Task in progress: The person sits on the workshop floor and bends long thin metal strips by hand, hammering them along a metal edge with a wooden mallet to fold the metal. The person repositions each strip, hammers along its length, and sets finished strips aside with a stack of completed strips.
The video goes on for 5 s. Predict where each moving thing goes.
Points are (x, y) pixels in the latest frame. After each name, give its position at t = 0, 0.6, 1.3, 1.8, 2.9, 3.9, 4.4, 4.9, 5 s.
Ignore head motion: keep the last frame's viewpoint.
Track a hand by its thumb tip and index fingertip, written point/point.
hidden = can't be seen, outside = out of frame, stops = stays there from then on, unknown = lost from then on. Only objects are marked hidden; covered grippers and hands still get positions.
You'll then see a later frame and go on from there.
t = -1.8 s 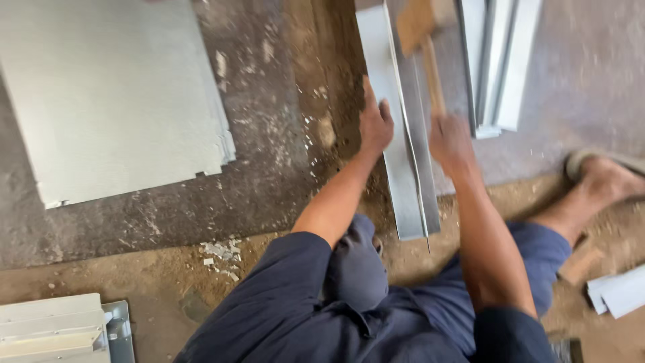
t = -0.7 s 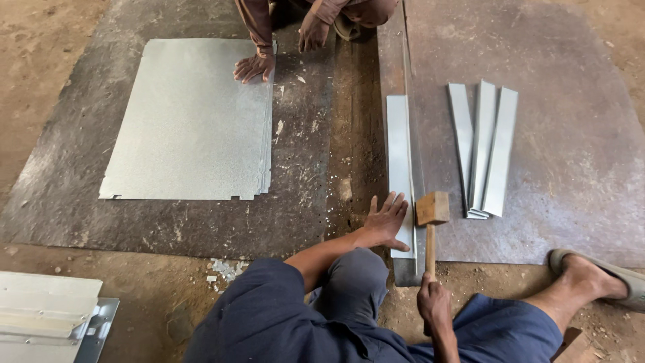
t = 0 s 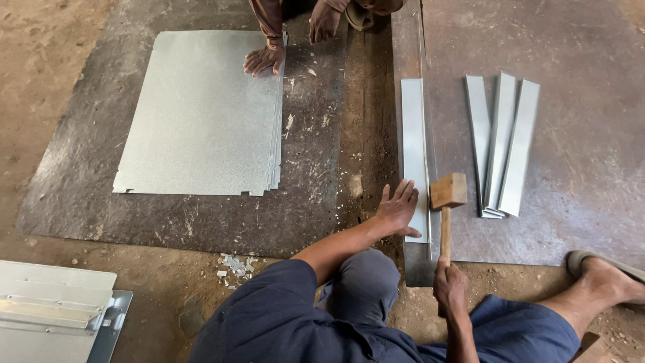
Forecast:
wooden mallet: (446, 212) (452, 217) (463, 220) (459, 206) (451, 224) (461, 200) (453, 240) (447, 247) (458, 243)
long folded silver metal strip: (414, 158) (416, 158) (425, 219) (424, 212) (417, 154) (417, 160) (418, 196) (419, 231) (422, 226)
left hand: (420, 239)/(414, 186) (421, 241)/(413, 194) (420, 246)/(414, 197) (423, 244)/(414, 192) (431, 202)/(414, 161) (417, 238)/(417, 186) unknown
right hand: (441, 257)/(440, 279) (446, 269)/(441, 285) (460, 255)/(450, 269) (447, 238)/(446, 257) (444, 274)/(442, 297) (454, 254)/(452, 266) (452, 276)/(452, 291) (449, 298)/(448, 311) (452, 293)/(449, 305)

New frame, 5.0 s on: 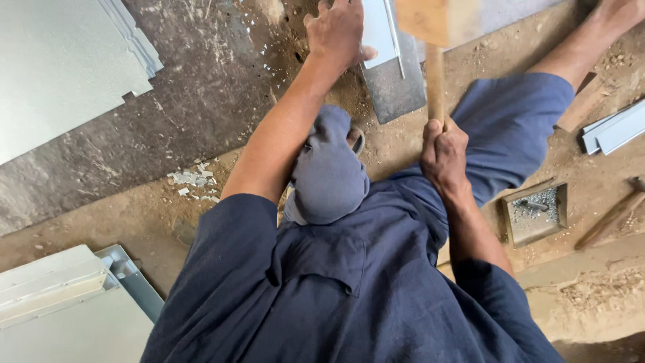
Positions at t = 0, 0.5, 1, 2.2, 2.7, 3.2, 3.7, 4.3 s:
wooden mallet: (434, 52) outside outside (481, 53) stops
long folded silver metal strip: (379, 28) (376, 1) outside outside (372, 46) (410, 22) (349, 69) (313, 101)
left hand: (371, 56)/(353, 2) (373, 59)/outside (372, 60)/outside (404, 83)/(400, 62) (289, 24)/(270, 42) outside/(315, 23) (255, 62)/(248, 68) (232, 91)/(230, 90)
right hand: (433, 120)/(429, 132) (418, 60)/(416, 69) outside/(415, 21) (419, 73)/(439, 75) (474, 25)/(497, 25) outside (427, 55)/(446, 49) (387, 96)/(412, 90)

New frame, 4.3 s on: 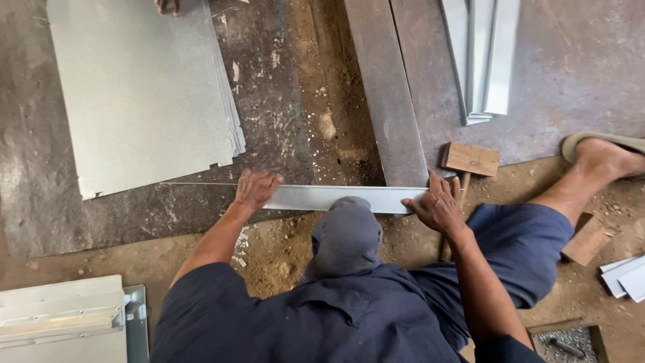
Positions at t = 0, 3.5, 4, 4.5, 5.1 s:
wooden mallet: (467, 175) (469, 206) (486, 189) (460, 170) (448, 178)
long folded silver metal strip: (345, 197) hidden hidden (423, 147) (412, 94)
right hand: (403, 202)/(425, 204) (461, 277)/(450, 294) (457, 246)/(452, 261) (468, 239)/(465, 254) (457, 229)/(460, 232)

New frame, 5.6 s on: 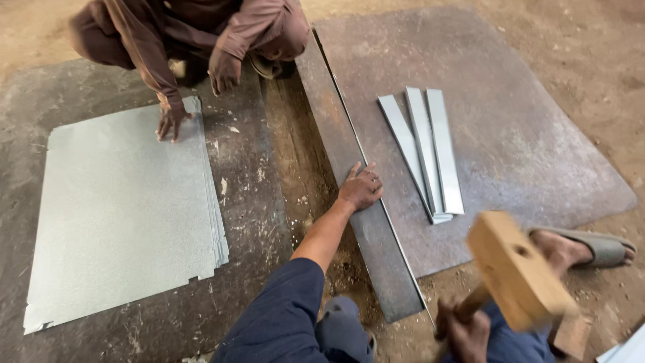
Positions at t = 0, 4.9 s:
wooden mallet: (501, 282) (420, 260)
long folded silver metal strip: (383, 205) (393, 230)
left hand: (384, 189)/(382, 185) (395, 213)/(395, 207)
right hand: (449, 294)/(449, 309) (437, 303)/(452, 325)

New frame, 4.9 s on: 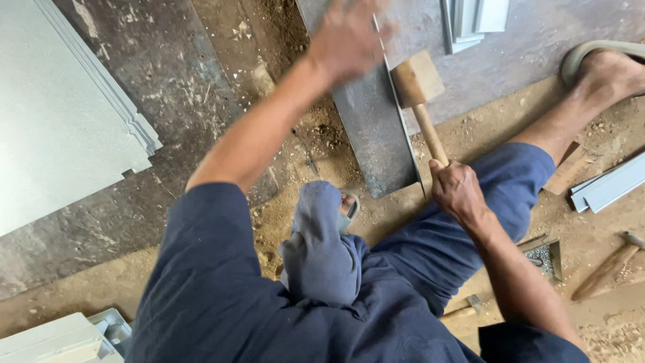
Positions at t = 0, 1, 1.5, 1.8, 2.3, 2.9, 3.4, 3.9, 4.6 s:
wooden mallet: (420, 108) (424, 4) outside outside outside outside outside outside outside
long folded silver metal strip: (389, 76) (388, 67) (383, 53) (384, 54) (378, 43) (381, 37) (384, 46) (385, 47) (382, 52)
left hand: (395, 45)/(396, 30) (399, 74)/(383, 52) (401, 69)/(385, 47) (403, 74)/(387, 50) (395, 55)/(381, 23) (389, 34)/outside (391, 31)/outside (392, 35)/outside (391, 28)/outside
right hand: (433, 164)/(445, 186) (439, 54)/(433, 69) (440, 8)/(424, 42) outside/(424, 40) (401, 10)/(413, 37) outside/(416, 7) outside/(405, 24) outside (400, 12)/(415, 43)

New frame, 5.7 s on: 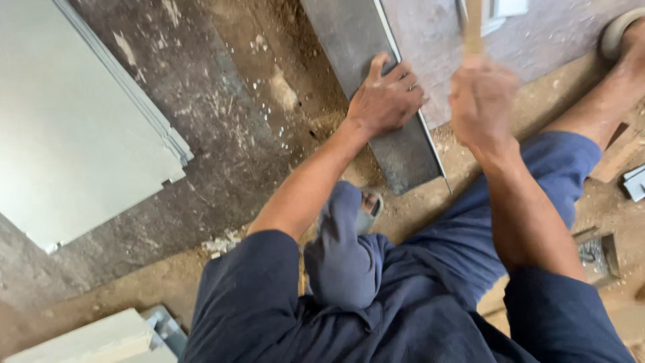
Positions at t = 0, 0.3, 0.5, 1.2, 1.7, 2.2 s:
wooden mallet: (473, 25) (457, 49) (430, 61) (440, 79) (494, 133) (458, 126)
long folded silver metal strip: (399, 58) (400, 65) (404, 75) (402, 86) (410, 108) (408, 105)
left hand: (422, 103)/(414, 96) (421, 104)/(412, 97) (424, 104)/(414, 96) (424, 146)/(425, 137) (432, 146)/(426, 139) (429, 147)/(423, 139)
right hand: (467, 63)/(458, 95) (453, 103)/(456, 123) (451, 111)/(454, 133) (446, 119)/(449, 138) (464, 154)/(463, 166) (457, 168)/(457, 180)

